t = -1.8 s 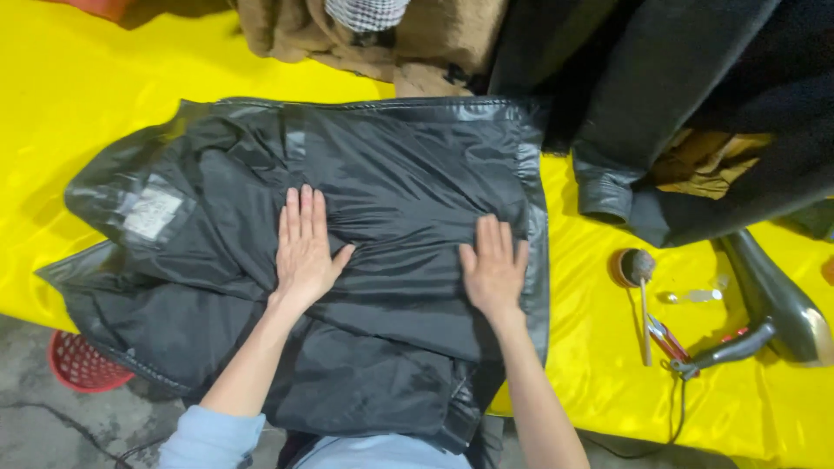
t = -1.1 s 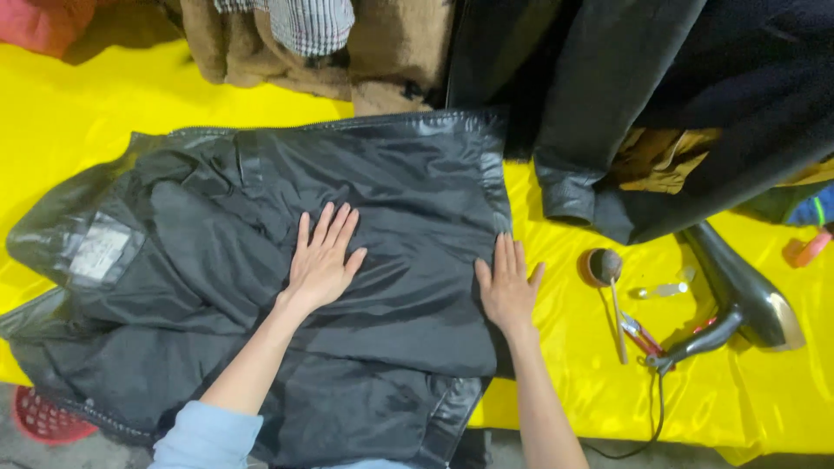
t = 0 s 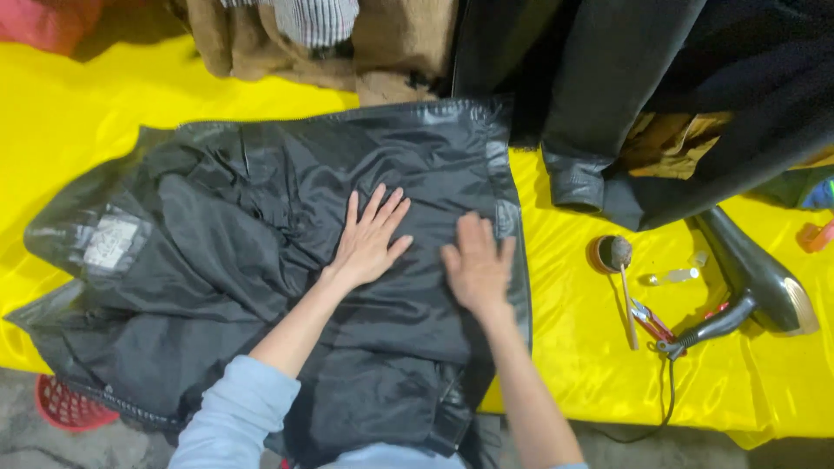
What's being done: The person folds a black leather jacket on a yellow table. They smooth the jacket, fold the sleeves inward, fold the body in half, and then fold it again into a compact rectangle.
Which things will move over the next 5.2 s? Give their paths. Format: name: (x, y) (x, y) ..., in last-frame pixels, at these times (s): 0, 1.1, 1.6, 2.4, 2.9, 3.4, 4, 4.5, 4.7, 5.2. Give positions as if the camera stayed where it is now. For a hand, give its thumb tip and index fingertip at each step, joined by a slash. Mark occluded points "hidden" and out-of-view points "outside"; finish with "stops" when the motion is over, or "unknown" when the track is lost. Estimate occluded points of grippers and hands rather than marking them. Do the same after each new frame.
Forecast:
left hand: (411, 238)/(408, 202) (411, 243)/(406, 200) (412, 243)/(405, 198) (409, 248)/(399, 190) (378, 243)/(350, 192) (396, 275)/(383, 228) (384, 203)/(365, 160) (387, 182)/(369, 152) stops
right hand: (447, 248)/(462, 217) (453, 247)/(466, 222) (446, 251)/(461, 223) (375, 258)/(390, 226) (450, 251)/(468, 221) (449, 251)/(469, 222) (430, 219)/(453, 187) (404, 190)/(425, 157) (483, 188)/(511, 163) (394, 224)/(408, 187)

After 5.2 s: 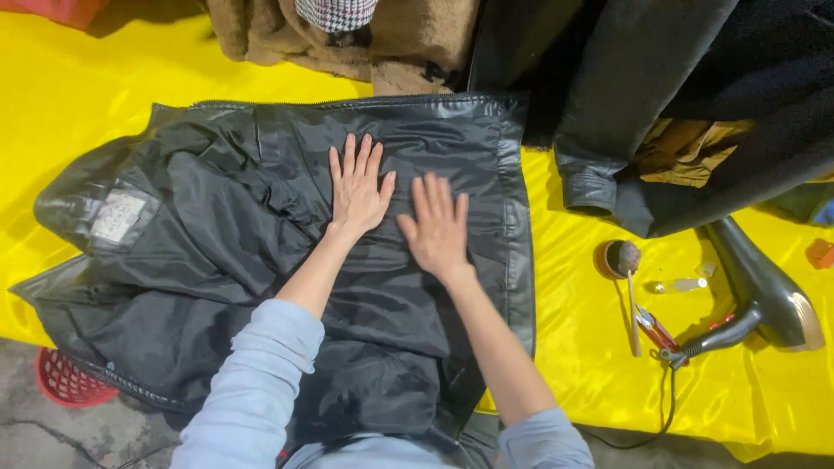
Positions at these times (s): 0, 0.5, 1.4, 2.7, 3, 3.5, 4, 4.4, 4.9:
black leather jacket: (300, 267) (291, 259) (317, 276) (311, 270) (313, 272) (307, 270) (300, 267) (309, 272) (313, 269)
left hand: (396, 172)/(380, 144) (398, 171)/(384, 142) (450, 259)/(445, 196) (375, 254)/(359, 187) (376, 260)/(360, 185) (377, 262)/(360, 184) (376, 262)/(361, 183) (343, 213)/(329, 164) (323, 241)/(317, 195)
right hand: (400, 216)/(416, 180) (489, 215)/(514, 194) (452, 211)/(481, 184) (464, 239)/(488, 210) (435, 233)/(455, 196) (457, 246)/(484, 219) (433, 249)/(448, 218) (446, 252)/(469, 222) (395, 237)/(410, 203)

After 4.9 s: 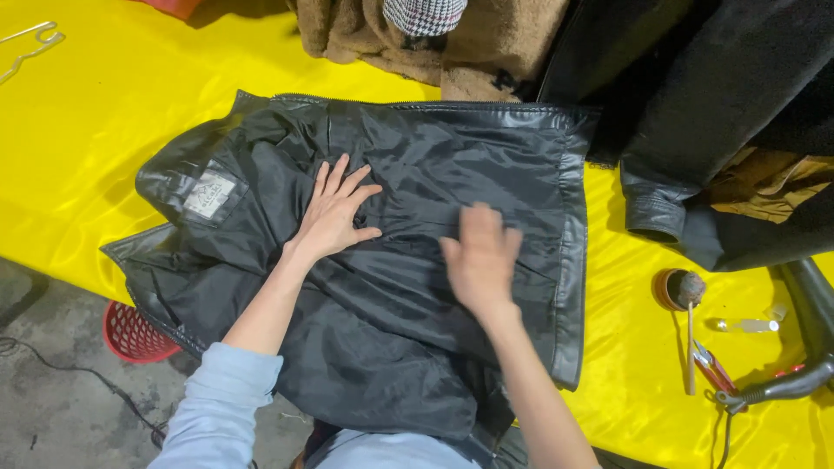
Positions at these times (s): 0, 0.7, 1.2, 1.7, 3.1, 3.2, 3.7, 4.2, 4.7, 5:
black leather jacket: (367, 261) (361, 260) (358, 260) (359, 255) (361, 251) (360, 253) (356, 257) (348, 274) (347, 265) (346, 257)
left hand: (379, 235)/(379, 189) (375, 234)/(378, 189) (378, 236)/(378, 189) (380, 235)/(381, 189) (375, 229)/(367, 207) (377, 227)/(368, 208) (375, 217)/(368, 207) (357, 282)/(351, 276) (461, 172)/(462, 153) (459, 185)/(458, 165)
right hand: (449, 239)/(468, 207) (364, 255)/(386, 223) (499, 258)/(517, 232) (441, 254)/(452, 220) (480, 191)/(500, 163) (513, 200)/(541, 178) (530, 201)/(545, 191) (536, 288)/(539, 290) (454, 189)/(468, 158) (449, 196)/(463, 168)

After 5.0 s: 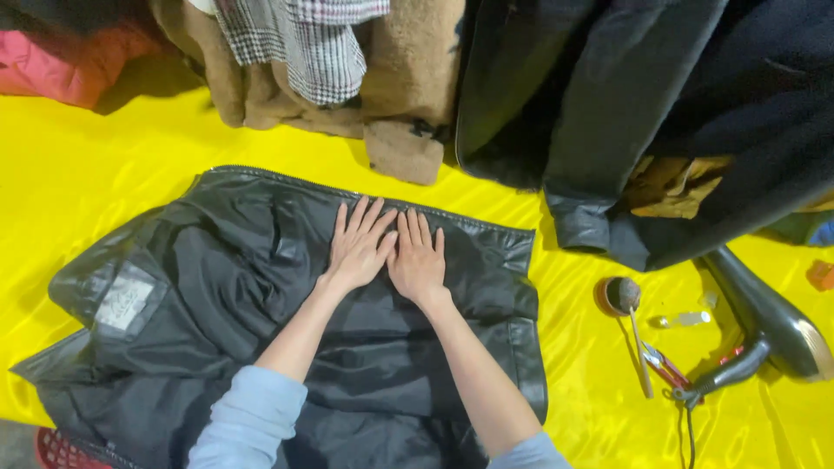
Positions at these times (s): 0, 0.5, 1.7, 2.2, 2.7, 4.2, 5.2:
black leather jacket: (293, 326) (304, 337) (307, 330) (321, 308) (314, 286) (310, 314) (335, 297)
left hand: (396, 233)/(394, 213) (394, 236)/(395, 214) (244, 199)/(203, 170) (220, 140)/(205, 115) (108, 42)/(70, 40) (275, 147)/(264, 158) (224, 124)/(212, 120)
right hand: (389, 244)/(399, 215) (456, 272)/(481, 260) (510, 260)/(539, 242) (554, 220)/(558, 214) (656, 164)/(678, 158) (456, 249)/(464, 218) (511, 202)/(523, 195)

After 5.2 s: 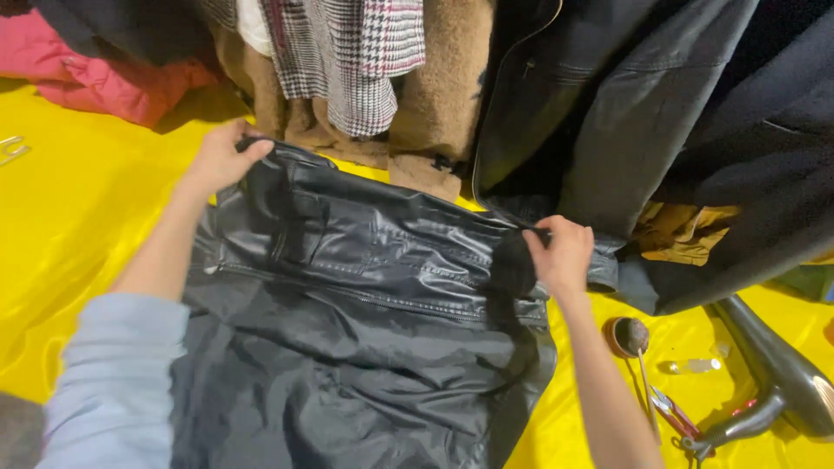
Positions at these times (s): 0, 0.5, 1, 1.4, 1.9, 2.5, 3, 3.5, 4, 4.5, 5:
black leather jacket: (352, 313) (324, 377) (323, 362) (337, 320) (349, 299) (347, 299) (337, 292) (344, 288) (335, 294) (342, 304) (341, 316)
left hand: (269, 147)/(259, 143) (216, 328)/(202, 332) (392, 266)/(395, 239) outside/(346, 2) unknown
right hand: (527, 235)/(538, 229) (507, 379)/(508, 372) (498, 380)/(503, 363) (547, 287)/(551, 289) (539, 218)/(546, 204) (532, 226)/(541, 203) (407, 246)/(429, 212) (407, 246)/(428, 214) (463, 218)/(477, 197) (468, 229)/(489, 204) (492, 270)/(507, 248)

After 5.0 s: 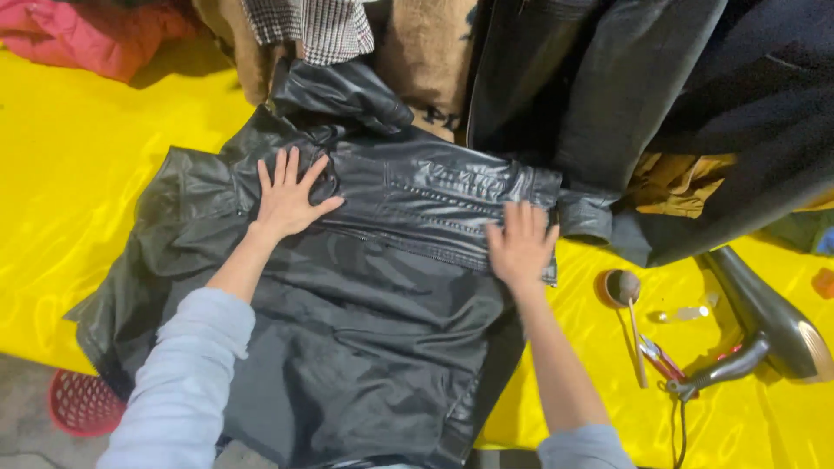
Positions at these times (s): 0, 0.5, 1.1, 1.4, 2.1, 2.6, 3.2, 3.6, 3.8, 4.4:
black leather jacket: (332, 274) (335, 277) (334, 280) (329, 270) (330, 272) (325, 277) (320, 246) (324, 250) (322, 270) (325, 273)
left hand: (342, 202)/(326, 160) (341, 204)/(326, 175) (325, 191)/(306, 163) (315, 164)/(278, 144) (366, 184)/(341, 165) (360, 194)/(347, 171) (346, 99)/(324, 66) (346, 105)/(322, 67) (298, 147)/(280, 132) (238, 168)/(234, 143)
right hand: (483, 226)/(498, 204) (433, 249)/(452, 223) (429, 240)/(447, 220) (412, 242)/(432, 214) (413, 246)/(434, 217) (414, 249)/(434, 221) (414, 244)/(431, 216) (414, 245)/(431, 217) (417, 247)/(433, 220) (416, 250)/(430, 226)

